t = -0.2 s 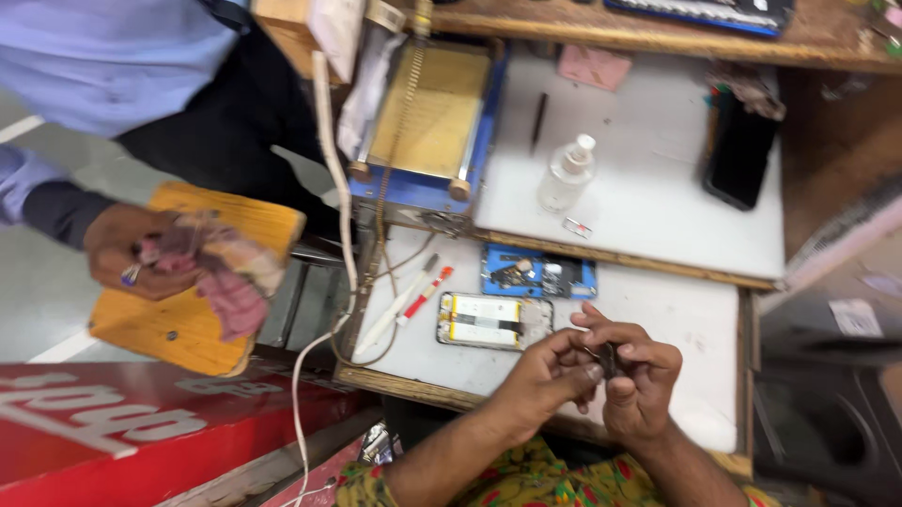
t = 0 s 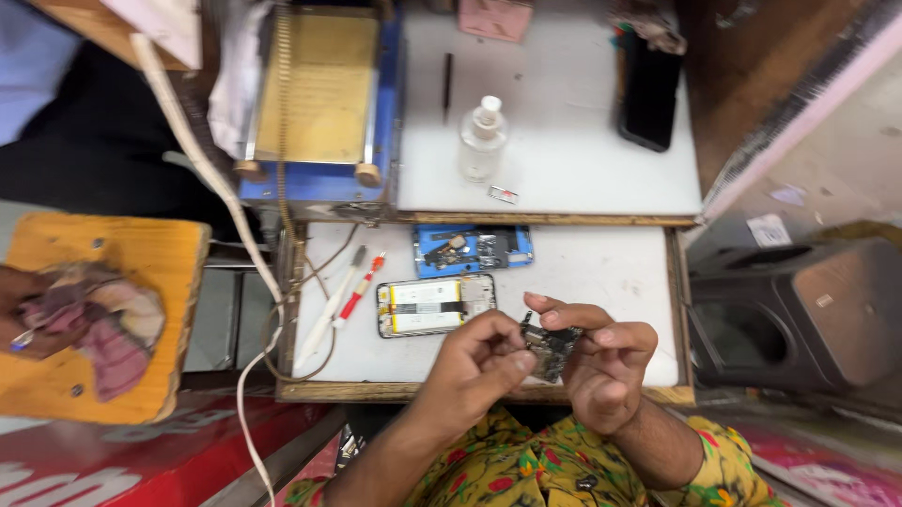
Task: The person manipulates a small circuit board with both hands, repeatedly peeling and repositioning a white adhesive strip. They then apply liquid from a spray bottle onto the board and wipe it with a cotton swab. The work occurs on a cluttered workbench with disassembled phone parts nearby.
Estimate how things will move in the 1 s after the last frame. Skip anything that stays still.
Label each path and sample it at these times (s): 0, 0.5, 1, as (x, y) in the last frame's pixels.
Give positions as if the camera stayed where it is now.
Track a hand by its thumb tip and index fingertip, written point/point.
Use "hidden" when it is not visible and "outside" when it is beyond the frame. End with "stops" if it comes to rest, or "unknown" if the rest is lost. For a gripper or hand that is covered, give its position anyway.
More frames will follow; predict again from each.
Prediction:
small dark circuit board: (547, 348) (545, 330) (570, 285)
left hand: (528, 359)/(520, 352) (521, 347)/(514, 341) (402, 326)/(368, 285)
right hand: (620, 392)/(601, 336) (595, 349)/(596, 297) (584, 286)/(585, 261)

